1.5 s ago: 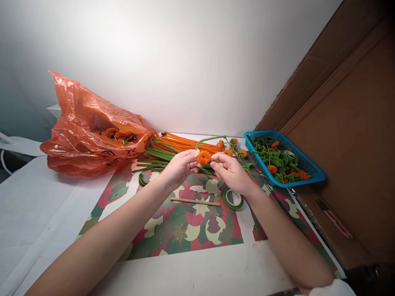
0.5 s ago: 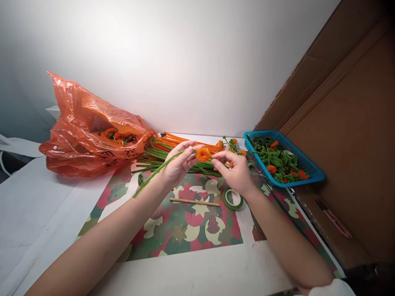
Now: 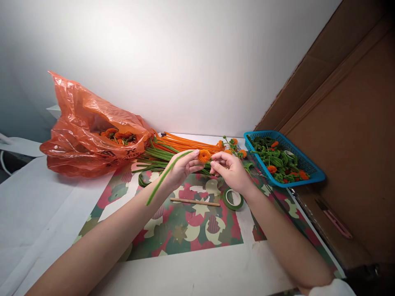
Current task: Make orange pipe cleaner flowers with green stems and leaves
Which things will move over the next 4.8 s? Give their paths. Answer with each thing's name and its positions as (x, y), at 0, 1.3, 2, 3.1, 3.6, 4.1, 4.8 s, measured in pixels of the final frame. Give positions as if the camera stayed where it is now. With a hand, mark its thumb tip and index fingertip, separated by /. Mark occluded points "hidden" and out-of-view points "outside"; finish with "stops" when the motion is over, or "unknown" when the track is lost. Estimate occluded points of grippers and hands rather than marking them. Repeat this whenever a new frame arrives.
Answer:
orange pipe cleaner flower with green stem: (204, 156) (204, 160) (199, 159) (204, 154) (199, 157) (211, 171) (215, 170)
left hand: (200, 151)/(203, 154) (206, 163)/(202, 162) (197, 145)/(193, 151) (198, 147)/(205, 149) (200, 145)/(199, 150) (215, 162)/(215, 167) (217, 171)/(212, 169)
right hand: (210, 163)/(210, 161) (209, 167)/(209, 169) (207, 166)/(210, 172) (214, 164)/(211, 166) (204, 171)/(204, 174) (217, 152)/(211, 158) (221, 149)/(214, 157)

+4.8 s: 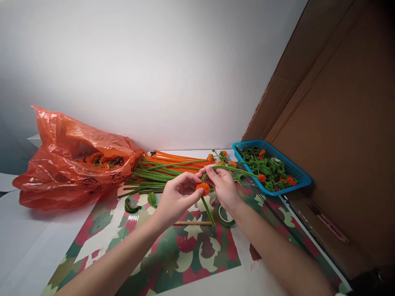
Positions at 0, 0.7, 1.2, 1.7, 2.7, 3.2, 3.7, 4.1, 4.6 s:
orange pipe cleaner flower with green stem: (203, 187) (202, 186) (203, 192) (203, 194) (193, 178) (195, 180) (194, 181) (193, 183) (192, 179)
left hand: (205, 188)/(200, 186) (203, 181)/(198, 181) (203, 184)/(203, 191) (204, 187)/(202, 196) (194, 173)/(195, 179) (196, 181)/(192, 186) (192, 174)/(191, 179) (194, 179)/(189, 181) (193, 174)/(189, 177)
right hand: (206, 166)/(201, 173) (207, 165)/(200, 171) (201, 171)/(196, 176) (201, 171)/(195, 175) (191, 182)/(191, 179) (191, 184)/(191, 183) (193, 183)/(192, 182) (193, 185)/(194, 186) (197, 179)/(196, 183)

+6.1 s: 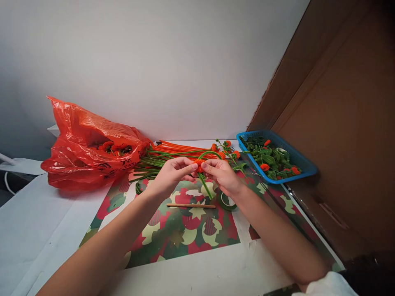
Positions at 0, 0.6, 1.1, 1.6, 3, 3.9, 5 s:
left hand: (200, 166)/(195, 171) (202, 176)/(202, 163) (202, 176)/(200, 167) (200, 177)/(200, 168) (201, 171)/(198, 170) (201, 169)/(198, 170) (194, 157)/(194, 163)
right hand: (201, 163)/(202, 171) (200, 164)/(201, 175) (198, 165)/(199, 175) (200, 169)/(197, 175) (197, 172)/(197, 174) (198, 172)/(199, 177) (202, 165)/(203, 177)

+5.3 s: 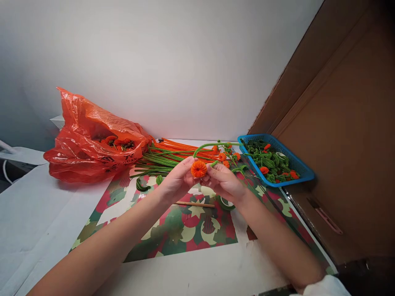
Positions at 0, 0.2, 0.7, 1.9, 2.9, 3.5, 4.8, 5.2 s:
orange pipe cleaner flower with green stem: (199, 169) (201, 182) (208, 156) (202, 167) (202, 167) (205, 170) (203, 167) (203, 167)
left hand: (199, 161)/(198, 167) (200, 172)/(197, 175) (201, 157)/(203, 160) (204, 169)/(203, 174) (209, 171)/(207, 172) (209, 179)/(208, 168) (208, 167)/(201, 178) (207, 169)/(204, 178)
right hand: (207, 165)/(206, 178) (208, 175)/(203, 182) (213, 158)/(210, 162) (205, 165)/(202, 158) (207, 163)/(208, 167) (207, 160)/(213, 166) (208, 162)/(214, 162) (206, 164)/(215, 165)

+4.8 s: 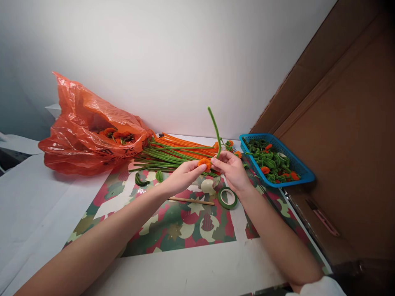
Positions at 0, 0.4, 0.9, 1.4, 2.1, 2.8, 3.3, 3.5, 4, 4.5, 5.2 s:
left hand: (210, 165)/(202, 175) (209, 167)/(205, 176) (207, 171)/(202, 178) (208, 170)/(202, 178) (202, 168)/(202, 173) (201, 167)/(196, 171) (204, 167)/(198, 171) (206, 166)/(197, 171) (207, 166)/(199, 173) (205, 167)/(198, 175) (209, 169)/(210, 177)
right hand: (210, 159)/(216, 159) (209, 162)/(217, 163) (205, 163)/(215, 165) (206, 164)/(215, 163) (212, 154)/(219, 157) (212, 155)/(218, 158) (214, 154)/(220, 157) (214, 153)/(220, 157) (214, 153)/(220, 156) (213, 155)/(216, 158) (217, 152)/(219, 154)

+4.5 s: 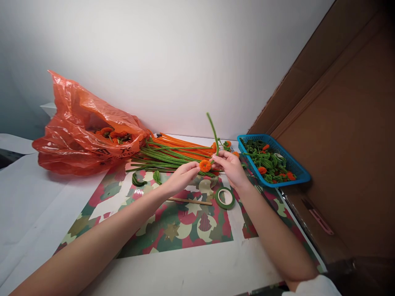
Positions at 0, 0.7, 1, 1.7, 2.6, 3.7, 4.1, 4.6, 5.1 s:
orange pipe cleaner flower with green stem: (206, 165) (206, 164) (207, 165) (203, 163) (203, 163) (199, 161) (197, 163) (193, 165) (196, 171)
left hand: (203, 167)/(196, 175) (206, 170)/(208, 177) (206, 170)/(204, 178) (202, 161)/(196, 170) (202, 166)/(209, 167) (204, 163)/(204, 161) (202, 165)/(202, 168) (200, 160)/(194, 170) (199, 160)/(196, 171)
right hand: (210, 156)/(213, 158) (214, 152)/(217, 154) (215, 151)/(218, 154) (207, 160)/(213, 160) (207, 162)/(213, 164) (204, 167)/(202, 169) (200, 167)/(201, 167) (199, 169)/(198, 173) (197, 174)/(197, 172)

